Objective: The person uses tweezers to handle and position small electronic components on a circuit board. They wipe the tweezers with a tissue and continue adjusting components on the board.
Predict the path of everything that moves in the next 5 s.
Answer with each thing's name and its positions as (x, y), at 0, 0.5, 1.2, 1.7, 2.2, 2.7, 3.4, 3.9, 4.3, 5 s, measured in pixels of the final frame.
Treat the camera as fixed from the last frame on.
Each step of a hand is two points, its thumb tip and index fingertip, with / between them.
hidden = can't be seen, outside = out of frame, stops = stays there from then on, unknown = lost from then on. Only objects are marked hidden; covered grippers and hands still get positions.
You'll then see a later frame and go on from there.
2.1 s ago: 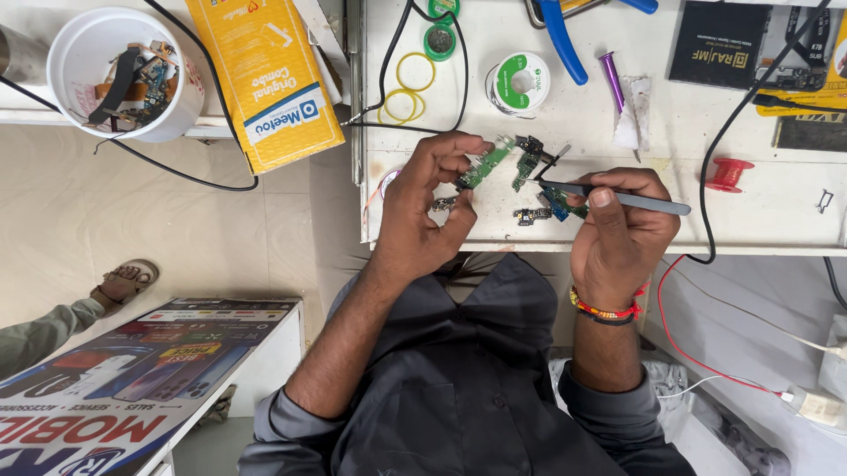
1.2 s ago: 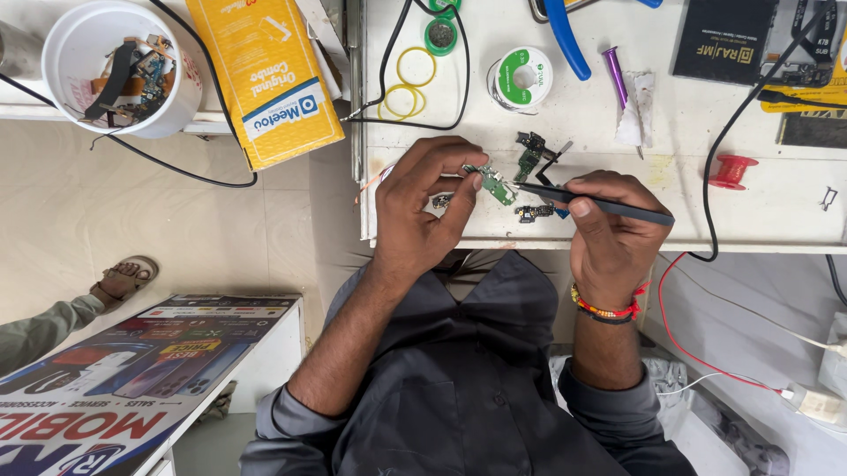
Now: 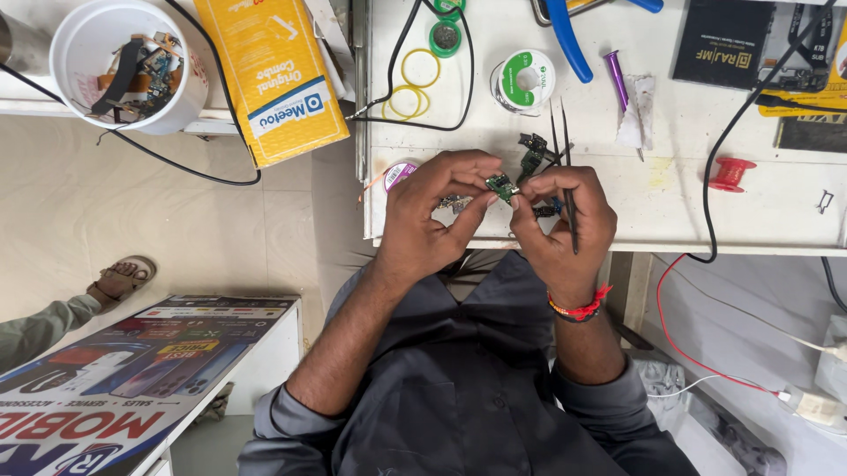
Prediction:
black tweezers: (566, 182) (574, 172) (577, 165) (580, 165) (581, 169) (583, 171) (573, 163) (592, 169) (585, 173) (585, 175)
left hand: (491, 197)/(490, 160) (501, 204)/(508, 174) (496, 199)/(493, 188) (496, 198)/(496, 184) (505, 202)/(503, 179) (504, 199)/(505, 182) (497, 195)/(500, 178) (510, 198)/(513, 179) (504, 199)/(508, 178) (501, 200)/(503, 180)
right hand: (516, 196)/(537, 182) (519, 196)/(542, 178) (516, 189)/(542, 180) (518, 189)/(546, 175) (520, 191)/(548, 175) (525, 194)/(552, 178) (526, 194)/(543, 176) (543, 192)/(562, 177) (536, 194)/(556, 182) (534, 192)/(551, 180)

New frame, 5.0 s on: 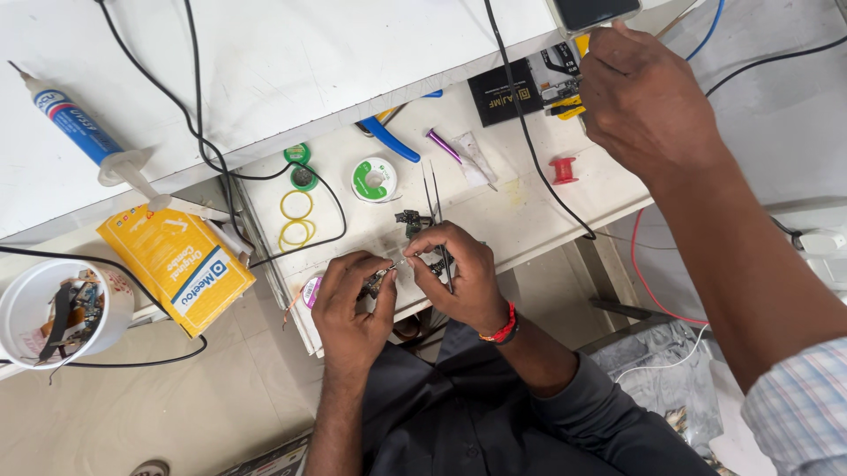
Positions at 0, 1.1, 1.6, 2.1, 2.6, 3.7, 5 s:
black tweezers: (441, 230) (489, 216) (491, 215) (491, 223) (493, 225) (465, 262) (453, 283)
long green circuit board: (379, 278) (376, 256) (372, 229) (366, 233) stops
small green circuit board: (413, 227) (413, 227) (413, 227) (413, 227) (403, 242) stops
left hand: (393, 275)/(384, 260) (373, 255)/(363, 233) (362, 272)/(369, 241) (415, 270)/(390, 232) (410, 274)/(406, 236) (397, 269)/(385, 261) (397, 266)/(384, 262)
right hand: (411, 259)/(416, 246) (464, 243)/(475, 227) (462, 238)/(476, 222) (489, 227)/(474, 211) (497, 229)/(481, 223) (438, 257)/(437, 241) (435, 276)/(436, 263)

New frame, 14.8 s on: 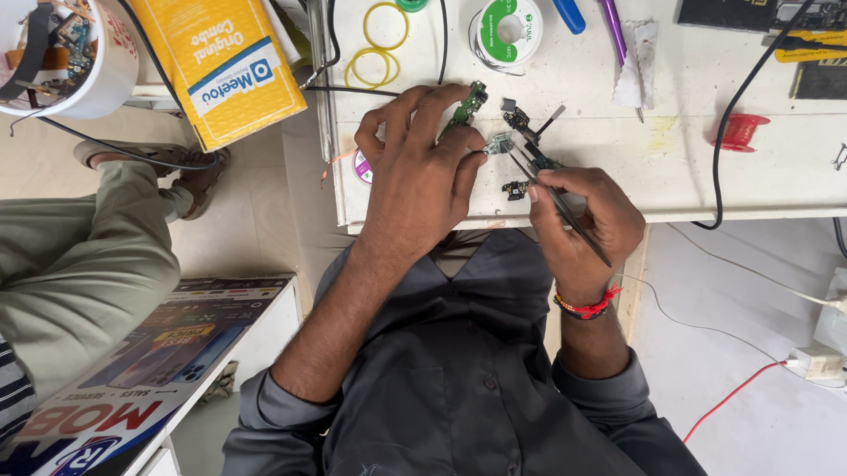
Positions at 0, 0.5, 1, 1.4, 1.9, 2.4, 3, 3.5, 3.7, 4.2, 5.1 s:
small green circuit board: (499, 144) (498, 145) (499, 145) (498, 145) (497, 143) (497, 144) (500, 150) (497, 156) stops
left hand: (478, 162)/(471, 149) (478, 163)/(471, 151) (480, 162)/(472, 150) (479, 163)/(472, 148) (478, 163)/(472, 148) (479, 164)/(472, 149) (479, 163)/(474, 153) (486, 173)/(478, 147) (493, 179)/(482, 136) (490, 176)/(479, 154) (489, 174)/(481, 164)
right hand: (535, 183)/(548, 176) (522, 187)/(535, 176) (523, 185)/(535, 171) (520, 186)/(534, 172) (522, 184)/(534, 170) (530, 178)/(539, 169) (543, 180)/(558, 166) (538, 192)/(534, 172) (545, 188)/(559, 172) (546, 204)/(551, 194) (539, 198)/(544, 189)

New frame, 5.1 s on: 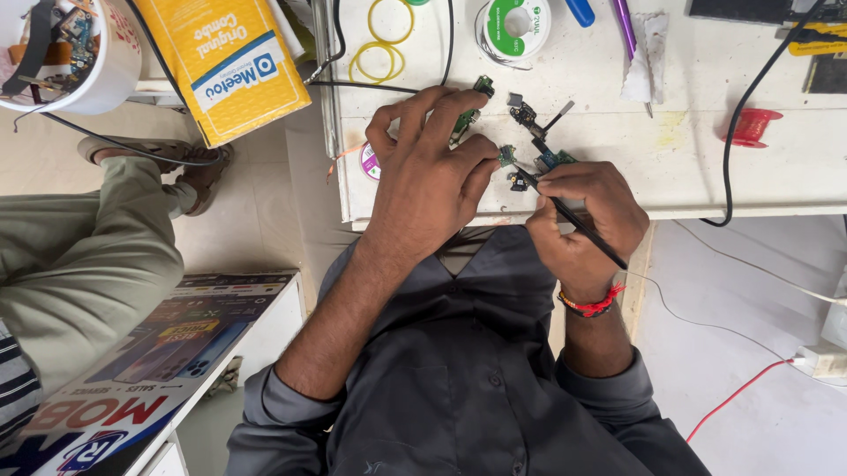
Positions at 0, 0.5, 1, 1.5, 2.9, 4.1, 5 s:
black tweezers: (566, 213) (589, 189) (584, 187) (595, 174) (591, 168) (575, 197) (565, 203)
right hand: (544, 195)/(550, 185) (546, 175)/(557, 169) (539, 175)/(548, 163) (545, 166)/(558, 156) (539, 161)/(558, 157) (538, 171)/(558, 172) (531, 170)/(550, 178)

